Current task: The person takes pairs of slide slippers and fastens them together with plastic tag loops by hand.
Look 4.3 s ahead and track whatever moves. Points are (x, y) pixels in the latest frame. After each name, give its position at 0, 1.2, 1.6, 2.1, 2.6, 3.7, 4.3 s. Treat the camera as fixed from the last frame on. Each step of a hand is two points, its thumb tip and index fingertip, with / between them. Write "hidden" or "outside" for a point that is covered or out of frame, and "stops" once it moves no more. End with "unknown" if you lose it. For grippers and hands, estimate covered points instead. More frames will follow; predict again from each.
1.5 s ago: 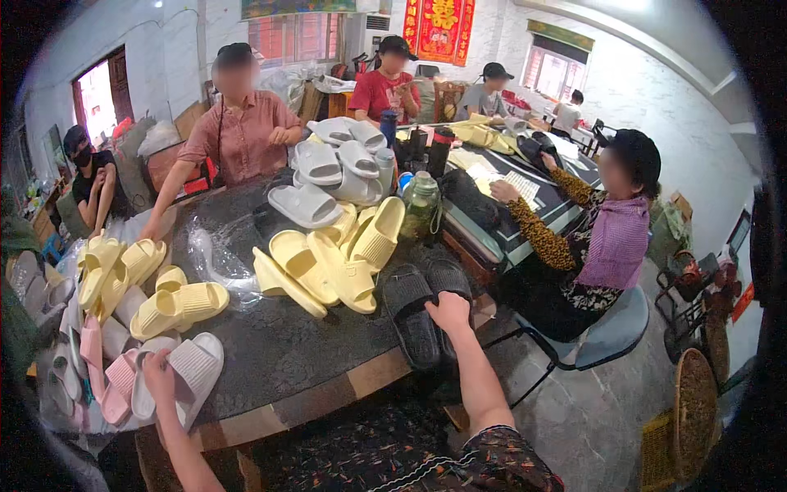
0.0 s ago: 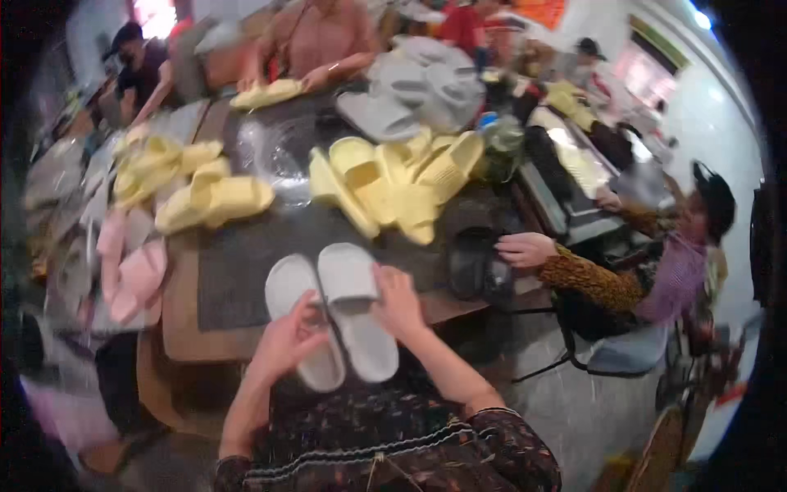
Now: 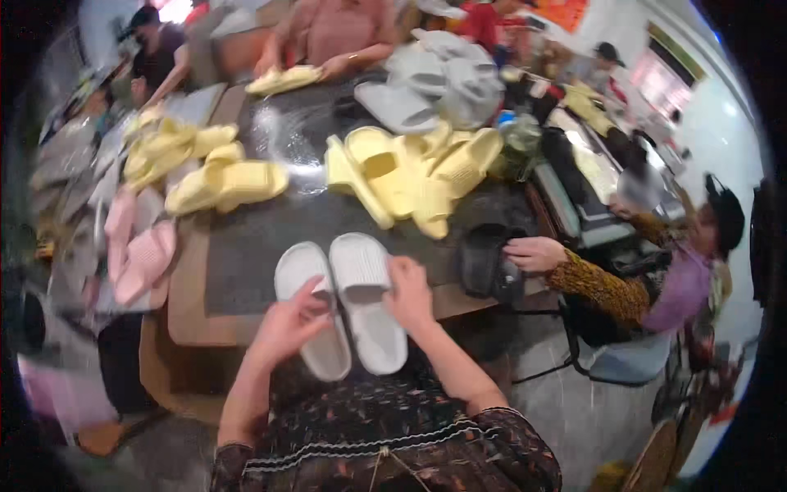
left hand: (327, 321)/(318, 282) (314, 224)/(314, 222) (309, 222)/(309, 219) (319, 227)/(318, 225) (311, 225)/(310, 222) (315, 225)/(314, 221) (312, 229)/(312, 229)
right hand: (391, 293)/(392, 256) (374, 290)/(388, 259) (344, 245)/(351, 234) (330, 225)/(330, 223) stops

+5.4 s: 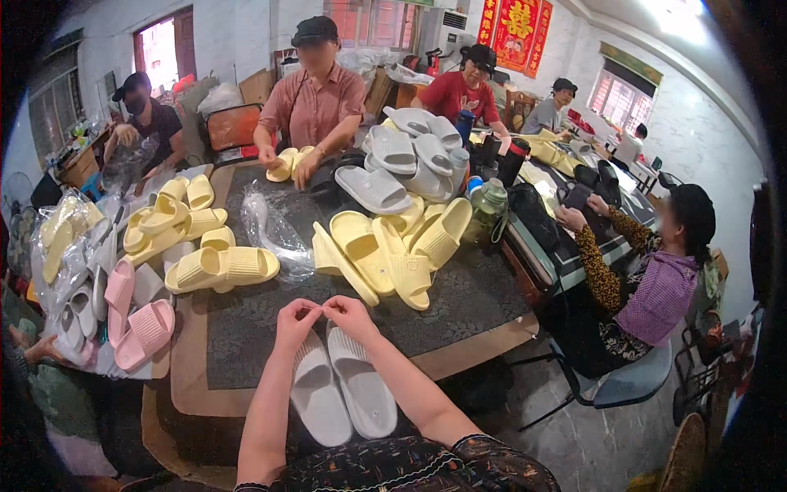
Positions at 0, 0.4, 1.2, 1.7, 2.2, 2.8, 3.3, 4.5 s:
pair of light grey slippers: (344, 386) (344, 386) (344, 386) (344, 386) (344, 386) (344, 386) (342, 374) (405, 369)
pair of yellow slippers: (221, 268) (221, 268) (221, 268) (221, 268) (221, 268) (221, 268) (233, 272) (284, 353)
left hand: (317, 308)/(317, 308) (314, 307)/(313, 306) (319, 305)/(318, 302) (316, 309)/(315, 308) (319, 305)/(318, 305) (284, 277)/(264, 266) (239, 269)/(231, 271) (266, 372)/(252, 349)
right hand: (325, 308)/(326, 309) (327, 307)/(327, 308) (331, 303)/(331, 305) (326, 308)/(327, 309) (331, 304)/(331, 302) (355, 397)/(366, 385) (334, 380)/(354, 373) (414, 373)/(431, 370)

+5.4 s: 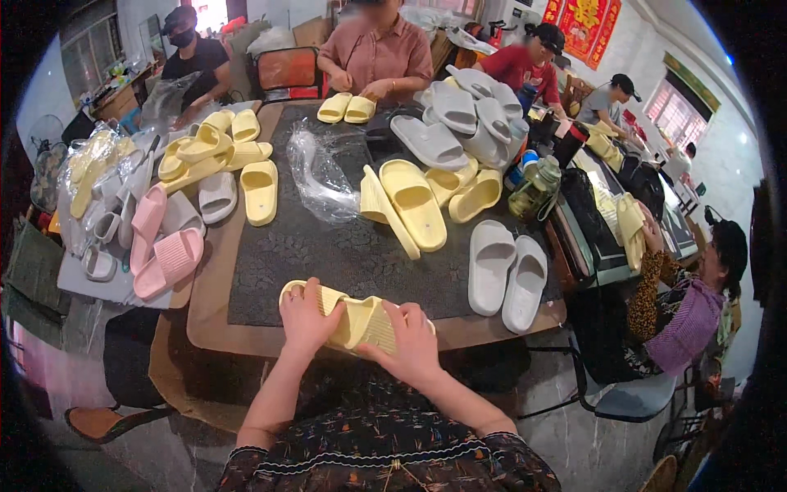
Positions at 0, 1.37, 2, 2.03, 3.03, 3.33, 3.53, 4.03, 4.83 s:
pair of yellow slippers: (402, 207) (402, 207) (405, 203) (405, 203) (561, 223) (528, 206) (519, 226) (508, 225) (508, 225)
left hand: (339, 306)/(313, 282) (351, 315)/(351, 283) (374, 275)/(366, 258) (374, 273)/(367, 260) (370, 272)/(363, 265) (371, 269)/(363, 261) (370, 271)/(362, 263) (368, 267)/(362, 256) (360, 218)/(366, 214)
right hand: (370, 339)/(392, 301) (387, 298)/(373, 284) (404, 236)/(414, 224) (406, 235)/(416, 224) (554, 237)/(552, 231) (541, 230)/(533, 226) (521, 238)/(520, 238) (435, 241)/(439, 233) (407, 237)/(408, 217)

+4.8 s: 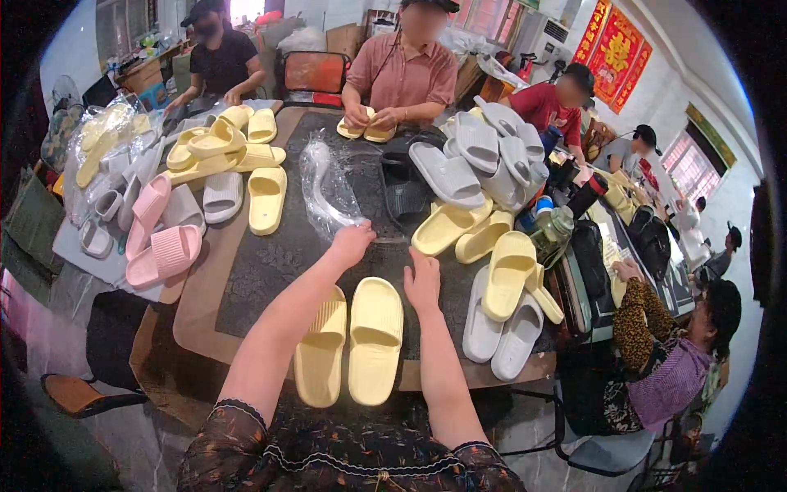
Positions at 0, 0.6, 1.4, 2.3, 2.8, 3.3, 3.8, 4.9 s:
clear plastic bag of tag loops: (330, 191) (307, 179) (310, 186) (310, 186) (310, 186) (310, 186) (310, 186) (323, 192)
bundle of clear tag loops: (391, 240) (391, 240) (407, 236) (376, 245) (378, 245) (376, 252) (337, 268) (324, 223)
left hand: (364, 242)/(371, 238) (327, 235)/(327, 234) (356, 262)/(363, 243) (321, 258)/(326, 253) (329, 267)/(338, 257) (338, 259)/(340, 258) (331, 261)/(339, 253) (328, 226)/(318, 214)
right hand: (409, 269)/(413, 249) (411, 267)/(416, 246) (413, 268)/(424, 246) (416, 271)/(424, 252) (452, 255)/(459, 246) (537, 264)/(547, 261) (361, 269)/(363, 265) (387, 249)/(384, 253)

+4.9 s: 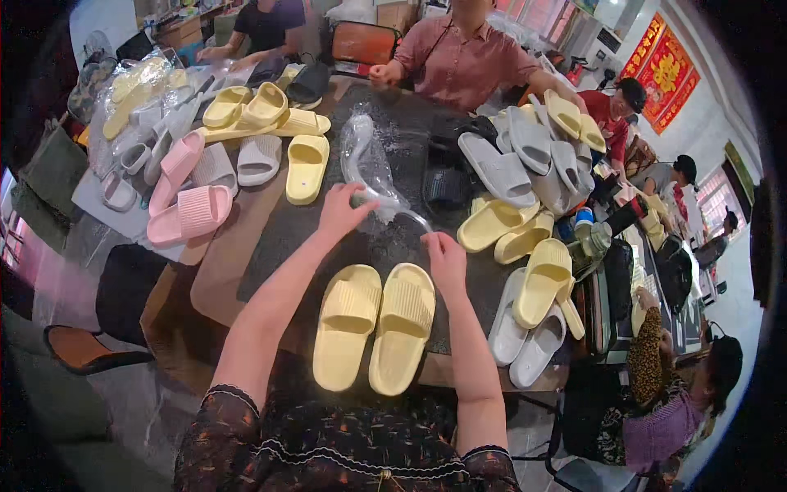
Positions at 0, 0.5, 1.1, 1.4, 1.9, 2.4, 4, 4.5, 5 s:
bundle of clear tag loops: (400, 210) (404, 238) (399, 223) (399, 222) (397, 208) hidden hidden hidden hidden
thin plastic tag loop: hidden hidden hidden hidden hidden hidden hidden (376, 340) (356, 353)
left hand: (372, 203)/(362, 189) (389, 204)/(388, 198) (393, 211)/(391, 205) (387, 210)/(385, 205) (393, 214)/(390, 209) (388, 221)/(386, 214) (397, 234)/(401, 200) (369, 352)/(374, 334) (350, 322)/(347, 319)
right hand: (431, 237)/(426, 239) (405, 240)/(406, 244) (389, 211)/(381, 209) (396, 240)/(397, 240) (398, 219)/(399, 211) (430, 259)/(439, 252) (596, 473)/(586, 465) (380, 347)/(382, 334) (359, 383)/(358, 392)

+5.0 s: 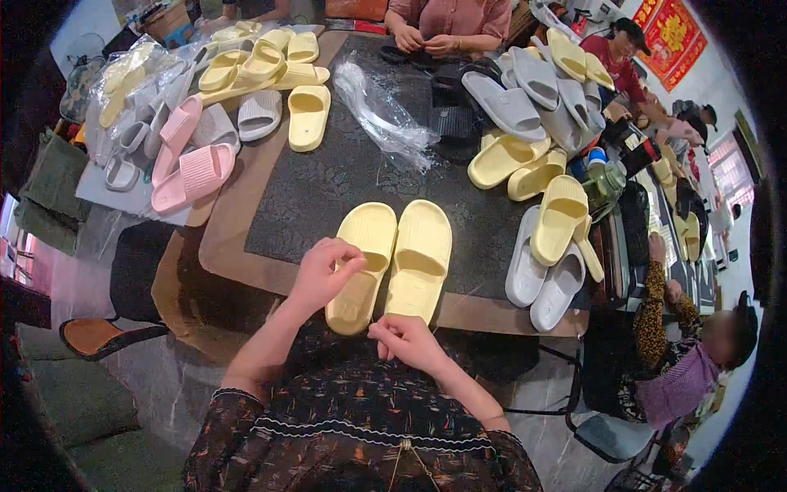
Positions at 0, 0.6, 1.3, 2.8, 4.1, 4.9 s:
pair of yellow slippers: (390, 266) (386, 264) (392, 264) (391, 267) (394, 281) (394, 281)
thin plastic tag loop: (369, 295) (363, 239) (386, 245) (408, 240) (417, 227) (403, 197)
left hand: (361, 262)/(357, 260) (363, 213)/(352, 214) (390, 212)/(386, 212) (416, 220)/(411, 221) (410, 210)/(408, 210) (393, 194)/(397, 191)
right hand: (374, 328)/(373, 339) (365, 263)/(355, 276) (389, 279)/(377, 282) (410, 258)/(410, 262) (427, 258)/(427, 247) (409, 205)/(408, 205)

